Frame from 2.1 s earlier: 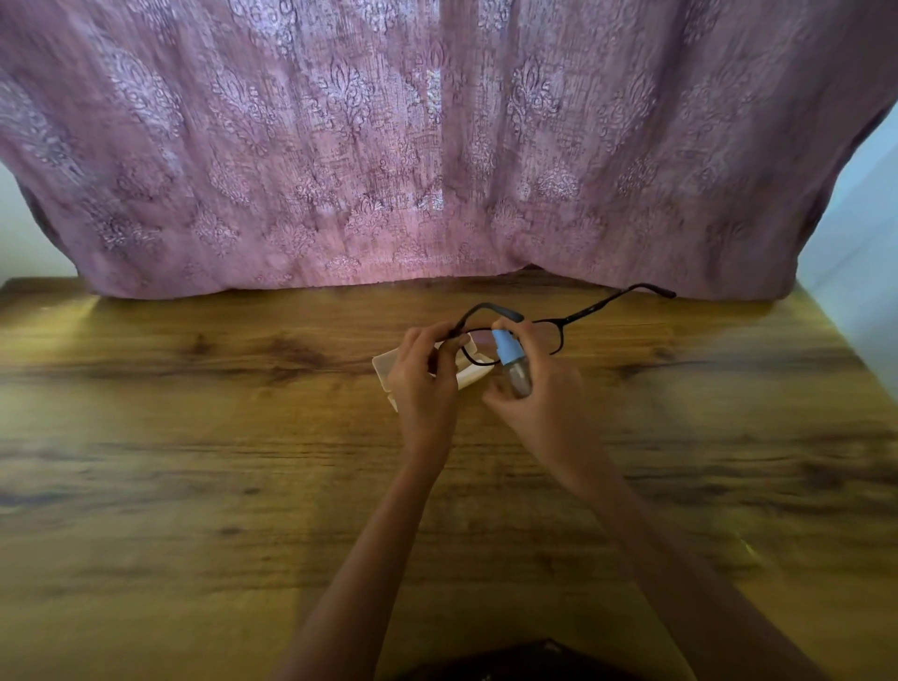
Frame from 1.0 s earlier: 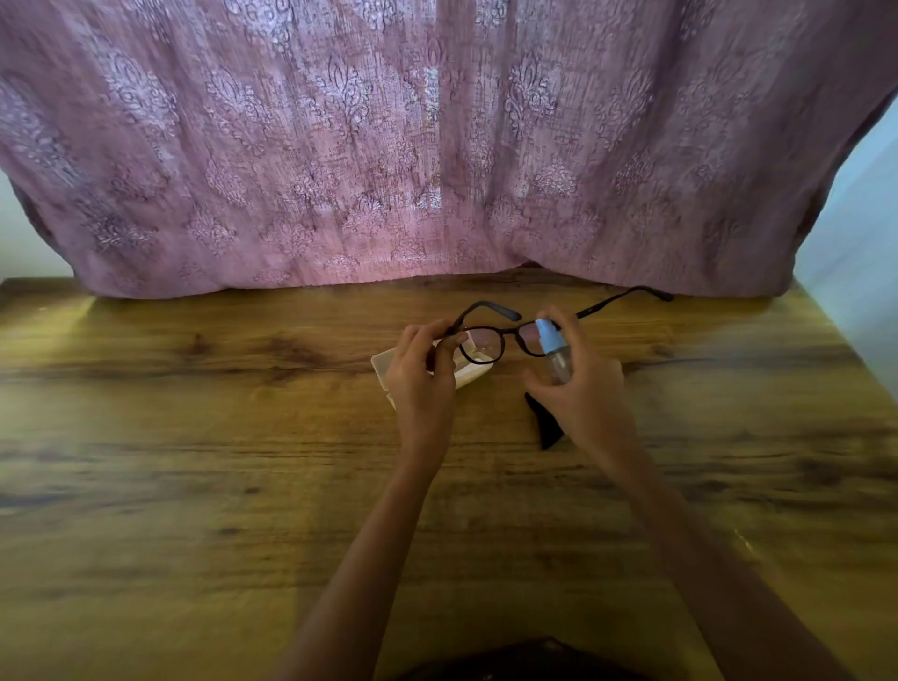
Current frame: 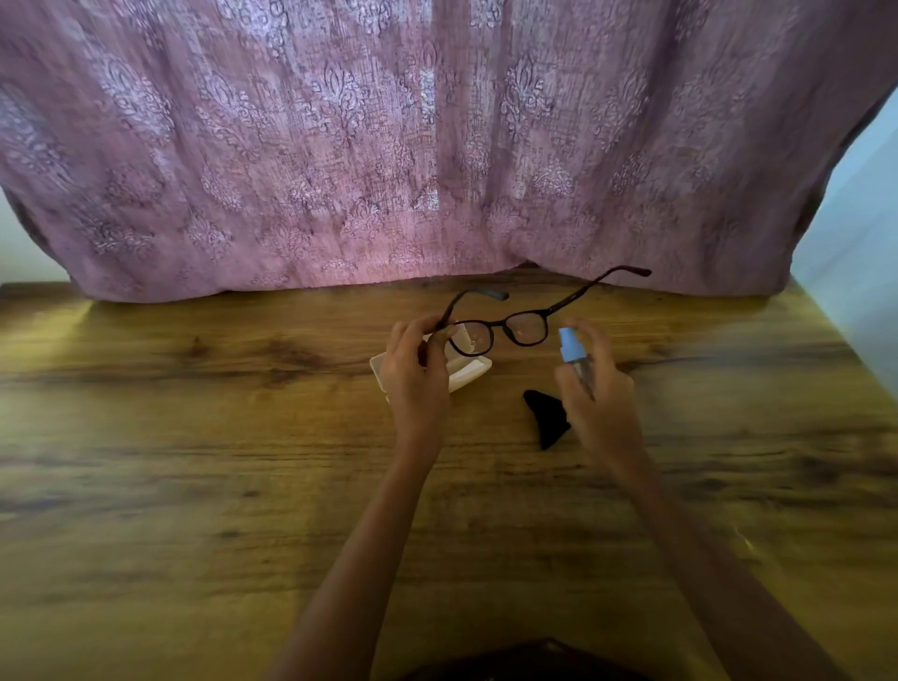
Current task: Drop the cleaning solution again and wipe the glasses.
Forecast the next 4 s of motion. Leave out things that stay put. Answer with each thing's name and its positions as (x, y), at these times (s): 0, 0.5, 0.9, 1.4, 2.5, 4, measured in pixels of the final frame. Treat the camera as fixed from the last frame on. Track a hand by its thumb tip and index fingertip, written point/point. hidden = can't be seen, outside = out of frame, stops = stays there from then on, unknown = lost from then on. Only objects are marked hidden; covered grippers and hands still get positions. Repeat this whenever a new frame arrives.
small clear spray bottle with blue top: (577, 358) (608, 364) stops
black cleaning cloth: (547, 417) (547, 417) (547, 417) (547, 416) (559, 346) (497, 368)
left hand: (441, 331)/(446, 316) (435, 339)/(439, 318) (432, 344)/(438, 325) (430, 341)/(436, 323) (443, 349)/(445, 332) (474, 355)/(473, 343)
right hand: (561, 364)/(565, 323) (593, 361)/(606, 360) (585, 374)/(606, 359) (553, 402)/(563, 401) (555, 333)/(563, 322) (496, 369)/(484, 334)

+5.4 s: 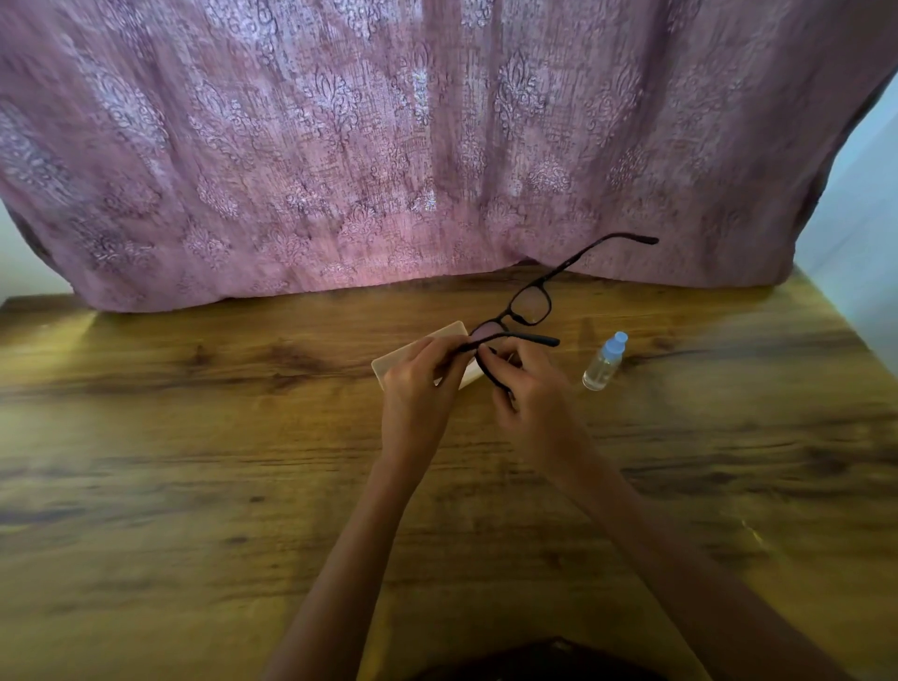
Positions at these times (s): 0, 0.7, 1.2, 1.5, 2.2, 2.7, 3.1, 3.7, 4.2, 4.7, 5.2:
black-framed eyeglasses: (507, 315) (495, 311) (493, 312) (494, 311) (496, 313) (488, 309) stops
black cleaning cloth: (494, 374) (497, 356) (490, 365) (499, 362) (497, 353) (498, 358) (483, 370) (486, 349) (488, 355) (489, 358) (491, 374)
left hand: (467, 351)/(466, 337) (456, 350)/(456, 331) (453, 347)/(453, 330) (455, 346)/(454, 329) (458, 350)/(458, 333) (453, 345)/(455, 329) (444, 343)/(445, 331) (443, 345)/(444, 330) (442, 346)/(443, 331) (445, 346)/(447, 330) (437, 351)/(437, 335)
right hand: (497, 379)/(481, 343) (497, 362)/(488, 332) (493, 374)/(478, 338) (501, 367)/(486, 336) (492, 352)/(485, 315) (497, 363)/(486, 330) (483, 374)/(466, 341) (484, 349)/(468, 323) (480, 348)/(464, 317) (487, 364)/(474, 333) (478, 365)/(471, 338)

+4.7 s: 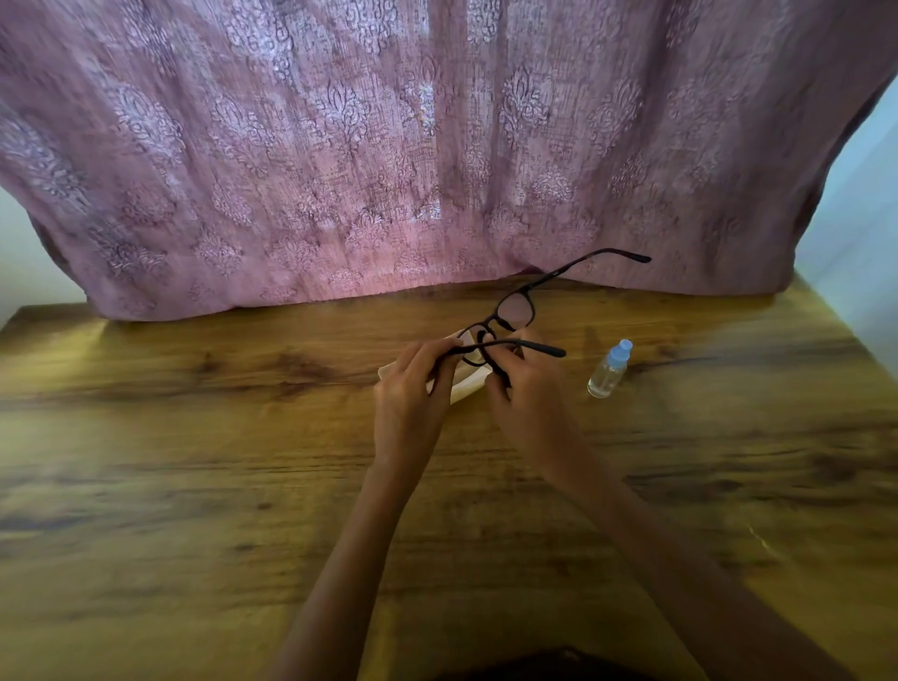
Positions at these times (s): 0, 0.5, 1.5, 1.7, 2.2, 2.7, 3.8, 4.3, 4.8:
black-framed eyeglasses: (492, 319) (488, 320) (487, 370) (492, 371) (480, 373) (480, 378) (481, 383) (483, 384) (478, 377)
black cleaning cloth: (495, 365) (498, 382) (517, 359) (517, 361) (524, 372) (517, 380) (511, 383) (508, 388) (517, 385)
left hand: (452, 354)/(455, 338) (444, 358)/(445, 343) (488, 353)/(492, 375) (493, 363)/(498, 378) (477, 364)/(485, 385) (477, 367)/(484, 388) (477, 373)/(485, 388) (478, 378)/(485, 395) (475, 367)/(484, 387)
right hand: (494, 371)/(481, 341) (485, 373)/(478, 346) (517, 346)/(515, 336) (517, 347)/(515, 335) (511, 360)/(508, 343) (516, 367)/(499, 351) (504, 370)/(489, 348) (503, 372)/(489, 349) (518, 376)/(505, 353)

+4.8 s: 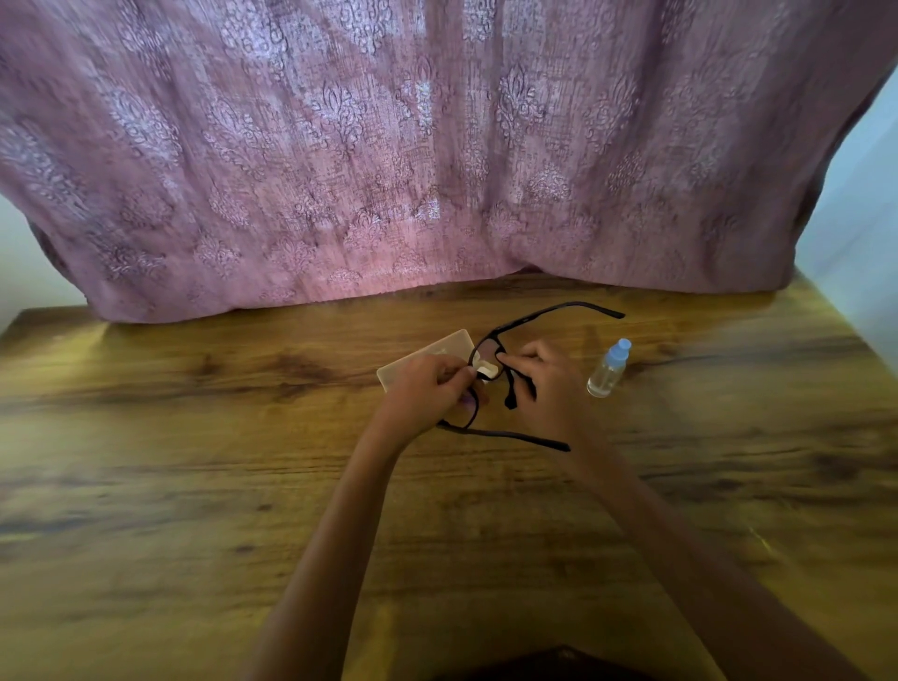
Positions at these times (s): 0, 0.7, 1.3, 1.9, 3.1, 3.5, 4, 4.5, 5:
black cleaning cloth: (515, 385) (499, 390) (512, 379) (507, 398) (508, 395) (509, 394) (498, 399) (508, 387) (498, 408)
left hand: (473, 367)/(482, 387) (468, 365)/(474, 380) (474, 370)/(479, 384) (467, 369)/(476, 387) (465, 374)/(472, 393) (460, 373)/(474, 392) (465, 379)/(474, 398) (468, 381)/(478, 397) (452, 365)/(466, 382)
right hand: (516, 376)/(503, 353) (491, 373)/(474, 358) (513, 365)/(496, 342) (504, 390)/(486, 376) (504, 385)/(488, 371) (506, 385)/(486, 369) (493, 385)/(472, 374) (509, 375)/(489, 356) (493, 383)/(481, 371)

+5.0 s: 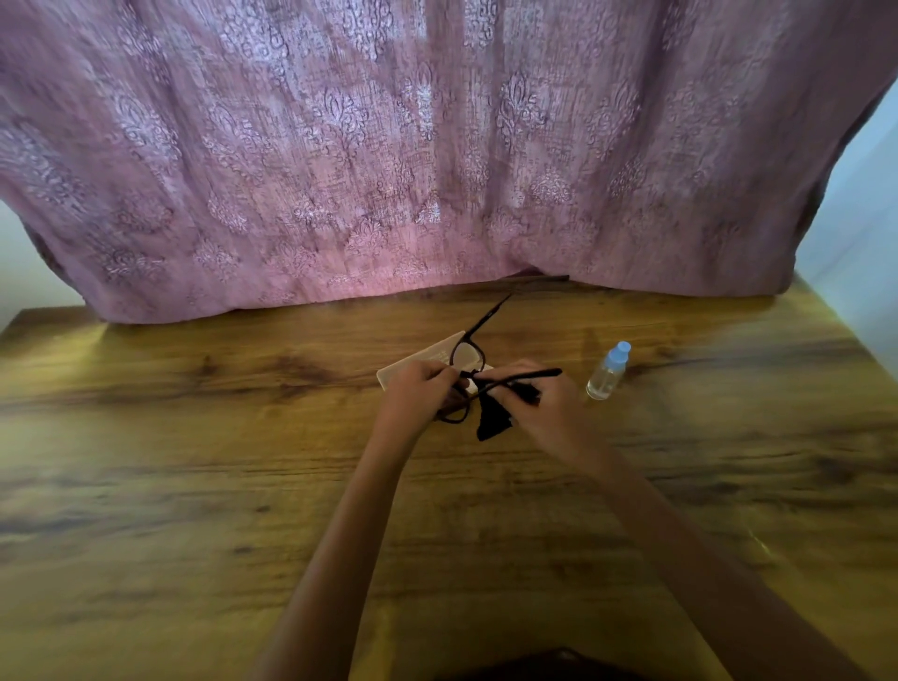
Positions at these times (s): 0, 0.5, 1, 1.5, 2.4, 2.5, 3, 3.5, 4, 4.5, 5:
black-framed eyeglasses: (464, 376) (458, 379) (467, 365) (463, 353) (460, 357) (460, 358) (462, 363) (459, 357) (438, 360) (471, 317) (491, 336)
black cleaning cloth: (498, 410) (486, 417) (518, 368) (529, 364) (487, 362) (489, 366) (518, 348) (540, 320) (503, 355) (474, 356) (516, 307)
left hand: (452, 367)/(466, 384) (452, 372)/(458, 396) (482, 366)/(488, 363) (472, 349)/(470, 341) (474, 355)/(481, 347) (475, 357)/(483, 347) (470, 349)/(473, 344) (463, 341)/(467, 338) (439, 315)/(448, 319) (459, 309)/(466, 324) (461, 384)/(470, 362)
right hand: (493, 386)/(481, 373) (472, 391)/(464, 379) (520, 338)/(507, 330) (531, 348)/(531, 341) (496, 357)/(488, 333) (500, 350)/(494, 333) (532, 323)/(527, 316) (558, 304)/(559, 292) (516, 334)/(518, 316) (491, 338)/(492, 324) (534, 301)/(526, 299)

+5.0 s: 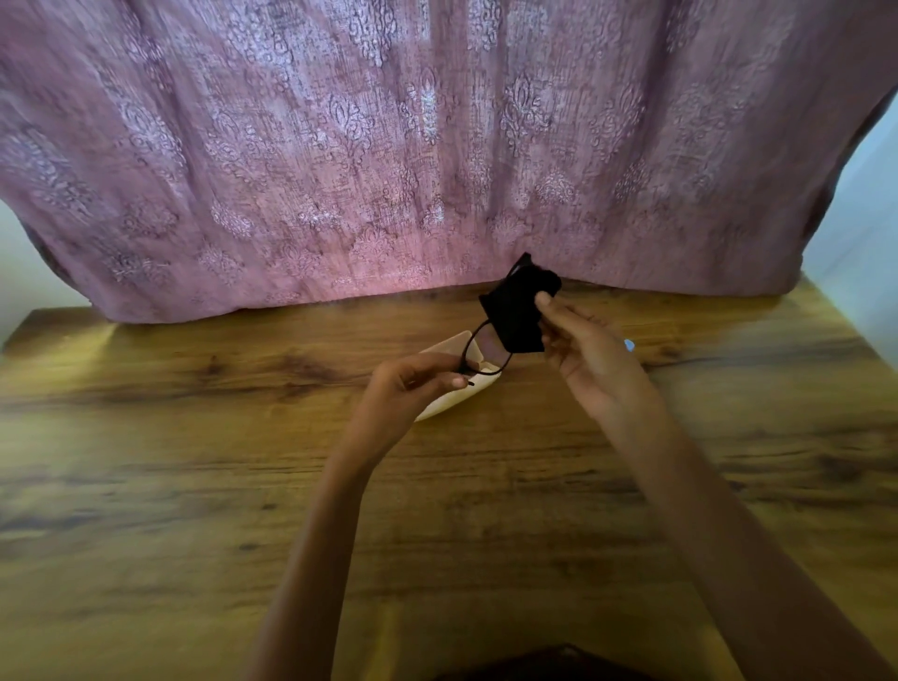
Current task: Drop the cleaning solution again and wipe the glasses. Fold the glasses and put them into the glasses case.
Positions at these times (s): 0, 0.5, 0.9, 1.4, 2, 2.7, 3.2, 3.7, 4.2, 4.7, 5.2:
black-framed eyeglasses: (494, 334) (489, 263) (493, 281) (480, 281) (453, 254) (500, 294) (533, 343) (518, 352) (498, 362) (488, 371) (483, 380)
black cleaning cloth: (519, 305) (519, 318) (486, 340) (478, 353) (463, 398) (542, 408) (557, 415) stops
left hand: (464, 382)/(474, 360) (476, 309)/(482, 300) (486, 301)/(494, 300) (479, 289)/(482, 295) (438, 260)/(444, 261) (448, 330)/(459, 329) (472, 364)/(483, 354) (459, 358)/(457, 318) (435, 348)/(424, 331) (426, 358)/(425, 342) (428, 373)/(434, 356)
right hand: (537, 299)/(529, 297) (540, 307)/(521, 300) (496, 323)/(479, 313) (479, 339)/(470, 335) (461, 387)/(462, 378) (546, 397)/(547, 384) (576, 302)/(545, 335) (563, 321)/(552, 324) (552, 334)/(551, 317) (537, 350)/(530, 342) (531, 357)/(521, 347)

